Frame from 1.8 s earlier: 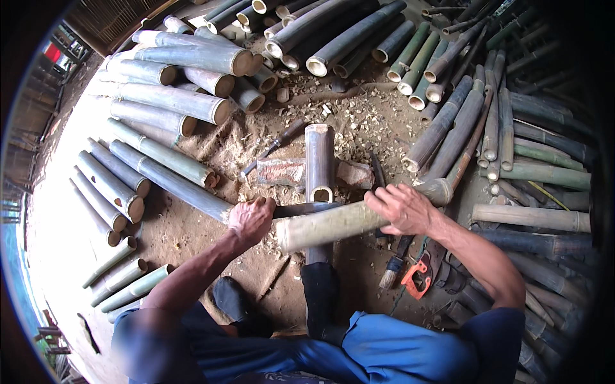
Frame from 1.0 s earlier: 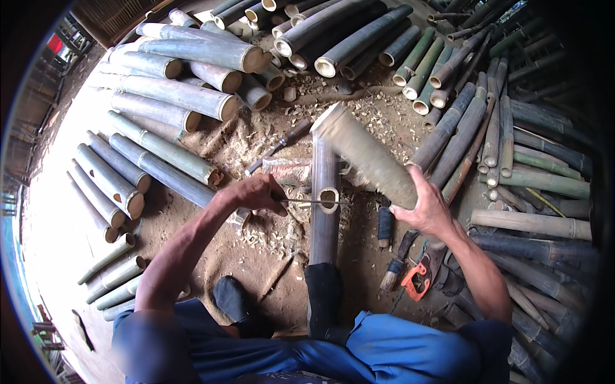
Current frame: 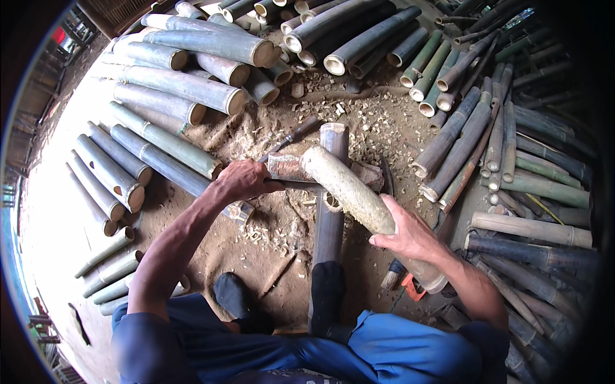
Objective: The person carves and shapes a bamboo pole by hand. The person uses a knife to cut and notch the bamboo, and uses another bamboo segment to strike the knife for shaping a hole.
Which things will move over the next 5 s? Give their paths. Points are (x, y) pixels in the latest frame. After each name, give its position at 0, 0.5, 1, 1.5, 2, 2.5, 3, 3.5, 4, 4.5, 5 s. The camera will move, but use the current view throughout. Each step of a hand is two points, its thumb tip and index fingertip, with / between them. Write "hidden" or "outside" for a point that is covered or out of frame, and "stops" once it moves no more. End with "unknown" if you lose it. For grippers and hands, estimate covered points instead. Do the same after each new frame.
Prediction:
pale bamboo segment mallet: (375, 215) (379, 190) (385, 193) (404, 231) (417, 218) (396, 203) (356, 241) (365, 259) (354, 270) stops
long dark machete knife: (281, 181) (284, 182) (294, 217) (305, 187) (305, 186) (282, 212) (256, 164) (259, 148) stops
curved carving knife with wrapped wooden handle: (395, 270) (395, 270) (395, 270) (395, 270) (395, 270) (395, 270) (395, 270) (395, 270) (395, 270) (395, 270) (413, 268)
left hand: (280, 188)/(264, 185) (281, 188)/(261, 187) (293, 218)/(275, 214) (303, 194)/(285, 189) (305, 195)/(283, 191) (272, 220)/(271, 202) (249, 180)/(245, 170) (239, 158)/(233, 143) (268, 190)/(271, 188) (266, 201)/(269, 200) (259, 206)/(261, 203)
right hand: (373, 241)/(385, 198) (375, 217)/(392, 175) (383, 222)/(398, 180) (399, 257)/(415, 222) (400, 253)/(424, 216) (399, 246)/(415, 204) (382, 262)/(381, 225) (349, 291)/(376, 272) (374, 275)/(393, 266) (388, 253)/(406, 249) (395, 252)/(409, 252)

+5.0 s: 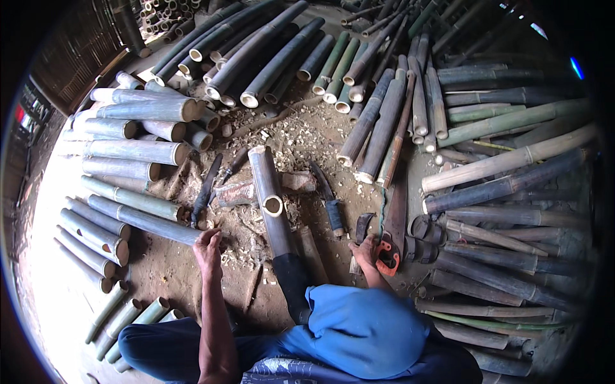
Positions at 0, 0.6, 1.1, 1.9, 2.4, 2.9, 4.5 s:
curved carving knife with wrapped wooden handle: (359, 242) (264, 215) (236, 169) (207, 163) (245, 200) (231, 187) (233, 212)
left hand: (218, 233)/(219, 230) (315, 255)/(337, 216) (320, 222)/(332, 194) (319, 198)/(291, 163) (302, 248)/(319, 235) (315, 234)/(320, 210) (293, 246)/(289, 207)
right hand: (357, 241)/(371, 237) (296, 238)/(296, 224) (306, 208)/(308, 203) (300, 199)/(300, 194) (301, 240)/(304, 240) (306, 226)/(306, 229) (298, 236)/(297, 236)

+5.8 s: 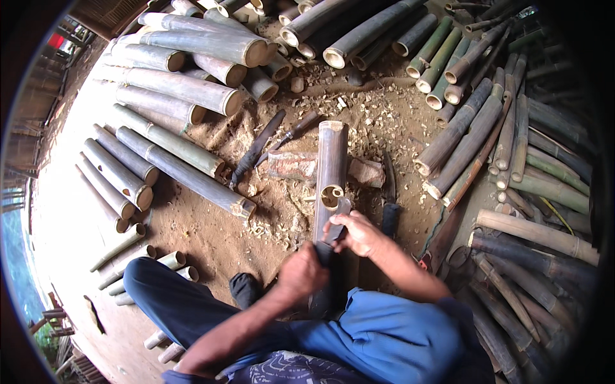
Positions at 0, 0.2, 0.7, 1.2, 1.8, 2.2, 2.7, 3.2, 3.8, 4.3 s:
curved carving knife with wrapped wooden handle: (325, 245) (302, 222) (335, 249) (306, 244) (327, 252) (307, 247) (289, 217) (287, 222) (288, 212) (287, 223)
left hand: (315, 265)/(303, 248) (276, 229)/(276, 219) (336, 268)/(320, 257) (300, 269)/(292, 255) (327, 274)/(313, 257) (313, 268)/(297, 257) (276, 228)/(269, 218) (280, 234)/(267, 227) (276, 222)/(269, 215) (275, 238)/(267, 227)
right hand: (331, 218)/(326, 228) (320, 214)/(307, 216) (333, 219)/(329, 228) (323, 217)/(315, 226) (337, 222)/(331, 233) (317, 218)/(314, 226) (321, 199)/(308, 202) (313, 199)/(304, 202) (314, 200)/(306, 200) (305, 204)/(299, 205)

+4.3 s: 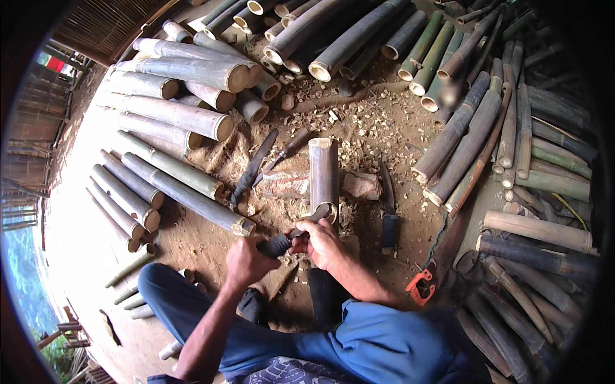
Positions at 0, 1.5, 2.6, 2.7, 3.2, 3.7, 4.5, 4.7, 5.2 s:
curved carving knife with wrapped wooden handle: (283, 241) (318, 265) (301, 240) (314, 243) (374, 202) (377, 237) (354, 182) (370, 229) (370, 195)
left hand: (271, 256)/(263, 247) (318, 287)/(303, 281) (285, 250)/(277, 242) (312, 264)/(296, 257) (360, 252)/(375, 224) (363, 258)/(388, 235) (353, 204)/(342, 160) (374, 240)/(397, 218) (364, 204)/(368, 157)
right hand: (299, 222)/(294, 223) (321, 239)/(321, 246) (318, 220)/(308, 226) (326, 236)/(314, 235) (372, 210)/(367, 195) (355, 250)/(357, 235) (350, 187)/(350, 182) (379, 211)/(376, 212) (366, 193)/(365, 182)

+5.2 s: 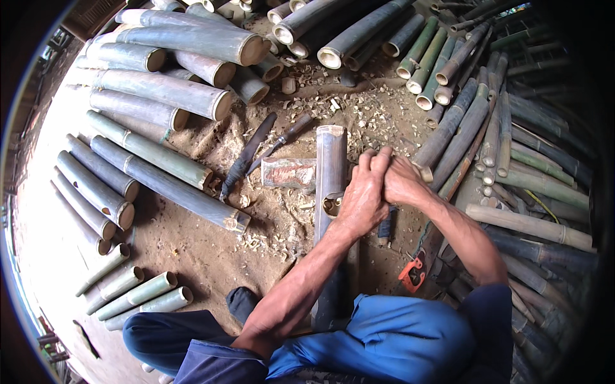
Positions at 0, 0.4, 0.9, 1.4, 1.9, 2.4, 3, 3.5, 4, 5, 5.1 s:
curved carving knife with wrapped wooden handle: (381, 186) (362, 171) (378, 210) (372, 214) (375, 232) (356, 244) (343, 253) (352, 230) (297, 249) (306, 246) (306, 240)
left hand: (377, 195)/(386, 148) (362, 184)/(338, 141) (388, 220)/(393, 164) (387, 226)/(385, 168) (378, 239)/(389, 201) (363, 251)/(388, 223) (335, 262)/(366, 251) (354, 263)/(331, 206) (273, 263)/(270, 248) (288, 267)/(280, 256) (283, 257)/(276, 252)
right hand: (373, 184)/(372, 173) (347, 173)/(351, 170) (379, 211)/(375, 196) (378, 227)/(368, 212) (362, 225)/(363, 213) (349, 230)/(350, 220) (347, 224)/(347, 225) (356, 215)/(340, 221) (325, 224)/(310, 232) (325, 226)/(314, 232) (323, 226)/(310, 230)

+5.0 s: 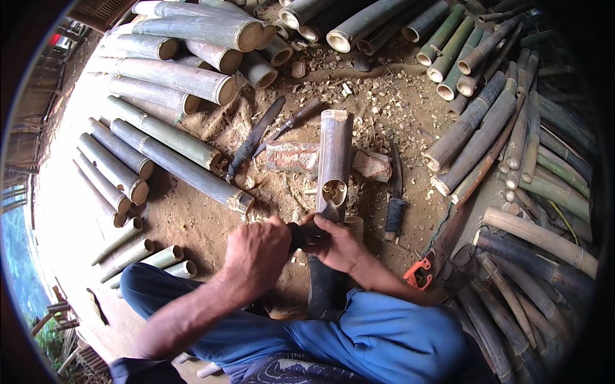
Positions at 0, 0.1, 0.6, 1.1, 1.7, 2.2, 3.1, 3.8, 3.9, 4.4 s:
curved carving knife with wrapped wooden handle: (300, 233) (299, 227) (337, 248) (290, 228) (314, 230) (383, 201) (377, 179) (377, 213) (375, 234) (359, 239)
left hand: (280, 252)/(272, 240) (271, 242)/(266, 236) (340, 276)/(321, 269) (287, 254)/(274, 244) (295, 262)/(293, 252) (386, 216)/(417, 186) (386, 192)/(404, 149) (384, 232)/(401, 181) (372, 246)/(400, 206) (360, 250)/(381, 225)
right hand: (322, 215)/(311, 220) (320, 215)/(305, 218) (336, 212)/(333, 225) (307, 203)/(305, 207) (325, 217)/(309, 214) (377, 209)/(380, 185) (376, 182)/(377, 171) (367, 211)/(370, 208) (355, 214)/(359, 213) (348, 215)/(348, 218)

